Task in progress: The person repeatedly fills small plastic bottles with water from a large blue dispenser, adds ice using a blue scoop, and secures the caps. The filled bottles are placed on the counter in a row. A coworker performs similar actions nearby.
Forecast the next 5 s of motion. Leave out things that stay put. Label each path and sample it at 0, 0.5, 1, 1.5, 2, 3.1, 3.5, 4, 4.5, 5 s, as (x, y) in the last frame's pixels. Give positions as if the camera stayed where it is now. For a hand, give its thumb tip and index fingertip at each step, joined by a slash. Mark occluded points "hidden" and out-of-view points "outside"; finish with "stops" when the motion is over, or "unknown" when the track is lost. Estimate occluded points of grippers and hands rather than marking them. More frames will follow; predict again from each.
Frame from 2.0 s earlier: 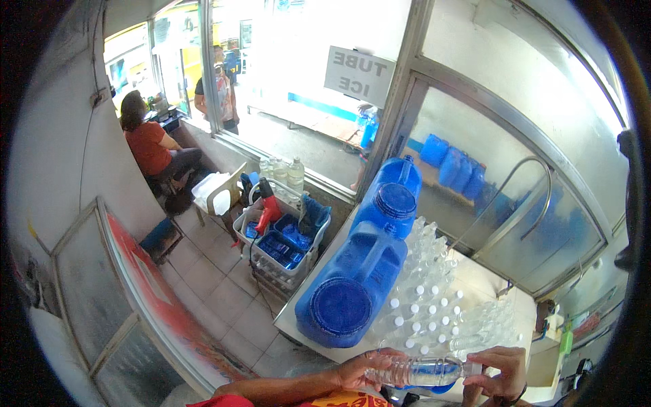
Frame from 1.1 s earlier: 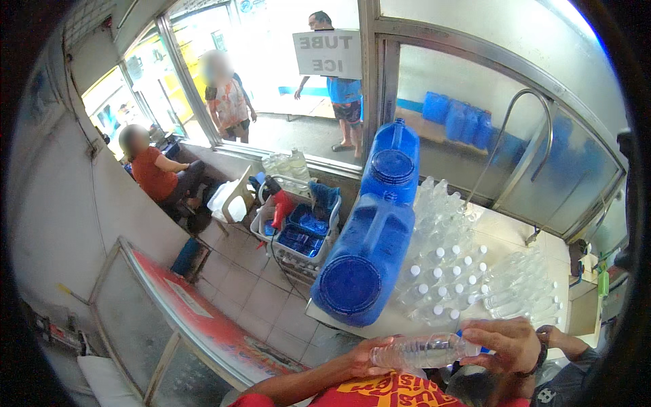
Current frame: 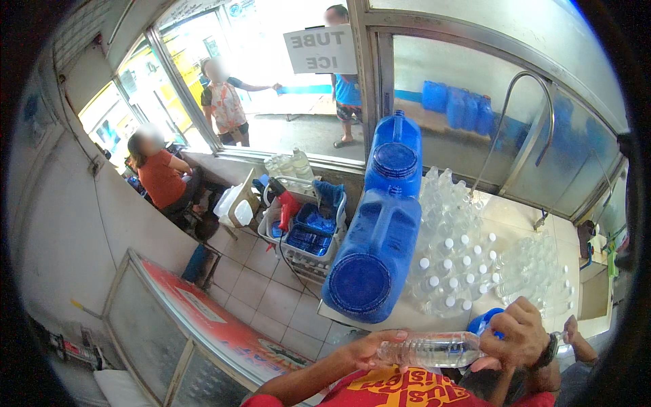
small clear plastic bottle with white cap: (431, 350) (456, 335) (463, 250) (422, 262) hidden hidden hidden hidden hidden hidden
white bottle cap: hidden hidden hidden hidden hidden hidden hidden hidden (434, 221) (473, 219)
left hand: (399, 331)/(420, 339) (431, 355)/(435, 321) (408, 345)/(399, 309) (386, 338)/(382, 324) (389, 354)/(392, 338) unknown
right hand: (470, 368)/(488, 340) (516, 298)/(508, 314) (468, 218)/(478, 224) (419, 253)/(425, 244) (488, 292)/(492, 298) (483, 328)/(486, 325) (485, 326)/(487, 324) (501, 261)/(499, 258) (433, 227)/(432, 217) (467, 229)/(467, 216)

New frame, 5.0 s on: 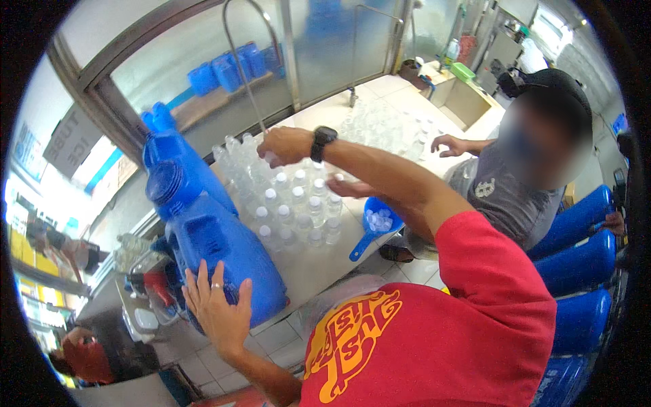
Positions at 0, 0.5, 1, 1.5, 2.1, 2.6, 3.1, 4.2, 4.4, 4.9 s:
small clear plastic bottle: hidden hidden hidden hidden hidden hidden hidden (244, 191) (302, 234) (317, 266)
white bottle cap: (271, 158) (334, 154) (356, 138) (345, 143) hidden hidden (247, 207) (266, 159) (322, 174) (350, 215)
left hand: (246, 285)/(219, 266) (245, 288)/(217, 267) (243, 285)/(216, 264) (242, 286)/(216, 265) (244, 285)/(219, 266) (246, 286)/(221, 267) (250, 289)/(224, 270) (275, 263)/(227, 248) (295, 262)/(278, 230) (287, 290)/(315, 264)
right hand: (272, 170)/(264, 160) (329, 171)/(326, 145) (347, 153)/(351, 128) (335, 158)/(337, 138) (251, 244)/(259, 238) (244, 261)/(247, 254) (260, 218)/(249, 217) (270, 173)/(259, 160) (326, 189)/(300, 171) (363, 235)/(330, 215)

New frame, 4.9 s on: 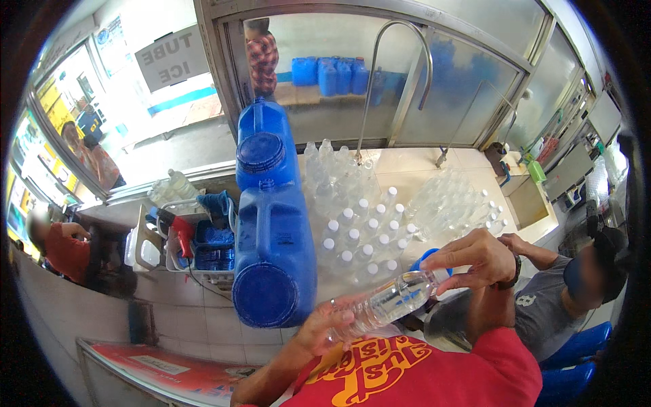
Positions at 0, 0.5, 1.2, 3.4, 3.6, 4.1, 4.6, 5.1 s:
small clear plastic bottle: (387, 303) (383, 322) (400, 298) hidden hidden hidden hidden hidden
small clear plastic bottle: hidden hidden hidden hidden hidden hidden (338, 206) (358, 192)
white bottle cap: hidden hidden hidden hidden hidden hidden (344, 196) (383, 184)
left hand: (348, 313)/(374, 298) (345, 318)/(377, 319) (383, 322)/(375, 285) (352, 304)/(354, 279) (348, 303)/(351, 277) (356, 298)/(356, 271) (358, 301)/(354, 273) (357, 274)/(338, 246)
right hand: (440, 294)/(427, 268) (454, 318)/(434, 294) (442, 246)/(453, 262) (430, 266)/(432, 267) (425, 275)/(425, 275) (423, 222)/(420, 215) (346, 202)/(342, 193) (381, 194)/(377, 181)

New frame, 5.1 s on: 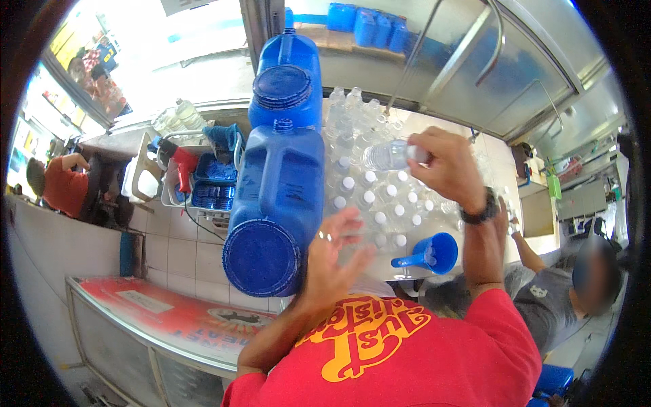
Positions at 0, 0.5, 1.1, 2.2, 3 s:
small clear plastic bottle: (390, 156) (406, 282) (399, 297) (402, 244) (354, 171)
white bottle cap: (419, 154) (472, 283) (463, 292) hidden hidden
left hand: (369, 249)/(356, 212) (365, 280)/(376, 261) (359, 282)/(375, 289) (388, 279)/(387, 243) (321, 265)/(312, 241)
right hand: (415, 165)/(414, 149) (462, 304)/(465, 269) (450, 310)/(465, 279) (462, 189)/(457, 212) (348, 158)/(360, 150)

